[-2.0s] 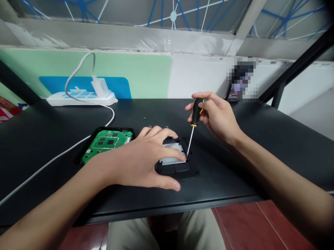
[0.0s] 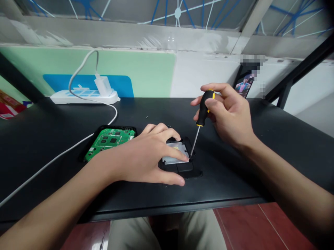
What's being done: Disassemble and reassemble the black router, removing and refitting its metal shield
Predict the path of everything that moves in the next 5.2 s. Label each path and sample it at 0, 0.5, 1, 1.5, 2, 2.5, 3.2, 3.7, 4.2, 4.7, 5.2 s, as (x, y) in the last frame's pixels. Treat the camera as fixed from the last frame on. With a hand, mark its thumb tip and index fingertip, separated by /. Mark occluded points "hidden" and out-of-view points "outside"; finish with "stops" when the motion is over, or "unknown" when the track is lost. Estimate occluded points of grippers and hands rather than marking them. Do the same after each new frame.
black and yellow screwdriver: (202, 117) (207, 119) (207, 121) (212, 116) (210, 117) (210, 119) (209, 121) (214, 120) (215, 122) (211, 120) (212, 120)
left hand: (182, 185)/(187, 165) (182, 184)/(187, 164) (183, 187)/(187, 164) (182, 186)/(186, 164) (184, 187)/(187, 164) (169, 192)/(179, 137) (169, 185)/(178, 135) stops
right hand: (203, 100)/(201, 91) (212, 101)/(215, 86) (211, 103)/(213, 88) (215, 102)/(221, 84) (213, 103)/(219, 84) (219, 113)/(222, 81) (226, 115)/(220, 79) (209, 111)/(222, 84) (204, 111)/(225, 86) (223, 108)/(226, 79) (228, 112)/(228, 73)

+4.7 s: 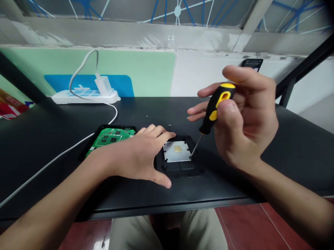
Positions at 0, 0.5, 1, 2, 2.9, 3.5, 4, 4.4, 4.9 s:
black and yellow screwdriver: (211, 118) (211, 118) (217, 118) (219, 116) (213, 120) (212, 120) (213, 120) (214, 121) (217, 125)
right hand: (222, 106)/(226, 76) (228, 110)/(227, 70) (206, 121)/(227, 85) (204, 118)/(224, 85) (227, 108)/(219, 81) (220, 110)/(218, 83) (227, 115)/(226, 80) (234, 113)/(222, 83) (225, 111)/(223, 90)

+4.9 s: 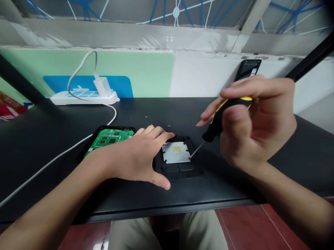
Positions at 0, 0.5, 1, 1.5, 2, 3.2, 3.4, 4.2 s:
black and yellow screwdriver: (216, 125) (210, 125) (211, 126) (212, 124) (210, 125) (182, 110) (176, 114) (192, 114)
left hand: (169, 185)/(175, 136) (169, 184)/(175, 136) (169, 185)/(175, 136) (168, 184)/(176, 137) (168, 185)/(177, 139) (150, 109)/(152, 107) (151, 110)/(152, 107) (146, 128)/(157, 129)
right hand: (223, 111)/(221, 90) (212, 113)/(213, 88) (229, 112)/(221, 86) (212, 113)/(213, 90) (209, 112)/(212, 90) (182, 115)/(196, 98) (176, 120)/(186, 104) (199, 104)/(202, 91)

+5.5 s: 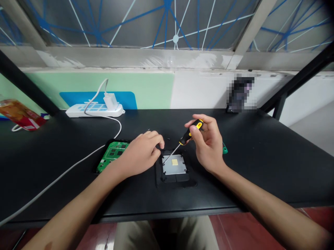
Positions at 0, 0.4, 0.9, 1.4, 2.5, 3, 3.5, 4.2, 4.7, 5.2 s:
black and yellow screwdriver: (186, 137) (186, 137) (186, 137) (188, 138) (188, 138) (187, 139) (186, 140) (170, 141) (164, 138) (164, 143)
left hand: (154, 148)/(161, 150) (154, 148)/(161, 151) (154, 148)/(161, 151) (156, 155)/(160, 168) (157, 157)/(164, 169) (154, 159)/(165, 170) (154, 158)/(165, 170) (164, 194)/(174, 151) (164, 196)/(176, 152) (164, 196)/(176, 154)
right hand: (191, 128)/(193, 117) (191, 127)/(193, 117) (191, 128)/(193, 118) (192, 128)/(194, 117) (192, 129)/(195, 117) (191, 130)/(195, 118) (190, 136)/(197, 119) (178, 142)/(164, 123) (165, 141)/(159, 116) (171, 143)/(164, 117)

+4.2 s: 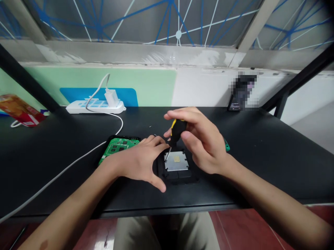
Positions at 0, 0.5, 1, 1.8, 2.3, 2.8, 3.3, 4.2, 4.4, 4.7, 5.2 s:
black and yellow screwdriver: (175, 135) (169, 131) (169, 136) (173, 132) (170, 135) (172, 136) (174, 133) (171, 133) (177, 136) (171, 135) (172, 136)
right hand: (183, 136)/(169, 116) (169, 135)/(164, 108) (176, 137)/(169, 109) (168, 137)/(169, 115) (174, 135)/(171, 107) (181, 136)/(171, 111) (172, 137)/(170, 116) (173, 136)/(173, 110) (170, 140)/(172, 121) (176, 137)/(171, 112) (182, 136)/(173, 110)

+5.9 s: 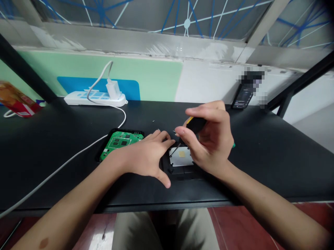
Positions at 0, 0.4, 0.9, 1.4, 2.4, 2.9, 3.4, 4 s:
black and yellow screwdriver: (188, 128) (183, 128) (184, 128) (183, 129) (184, 125) (185, 124) (205, 137) (201, 139)
left hand: (172, 187)/(182, 145) (172, 188)/(180, 146) (172, 188)/(181, 145) (174, 187)/(185, 143) (175, 188)/(186, 141) (173, 187)/(182, 145) (172, 188)/(178, 142) (174, 170)/(174, 132)
right hand: (180, 131)/(186, 109) (189, 126)/(191, 98) (193, 127)/(186, 103) (192, 126)/(184, 106) (180, 126)/(180, 105) (182, 122)/(183, 101) (192, 124)/(192, 120) (188, 128)/(192, 125)

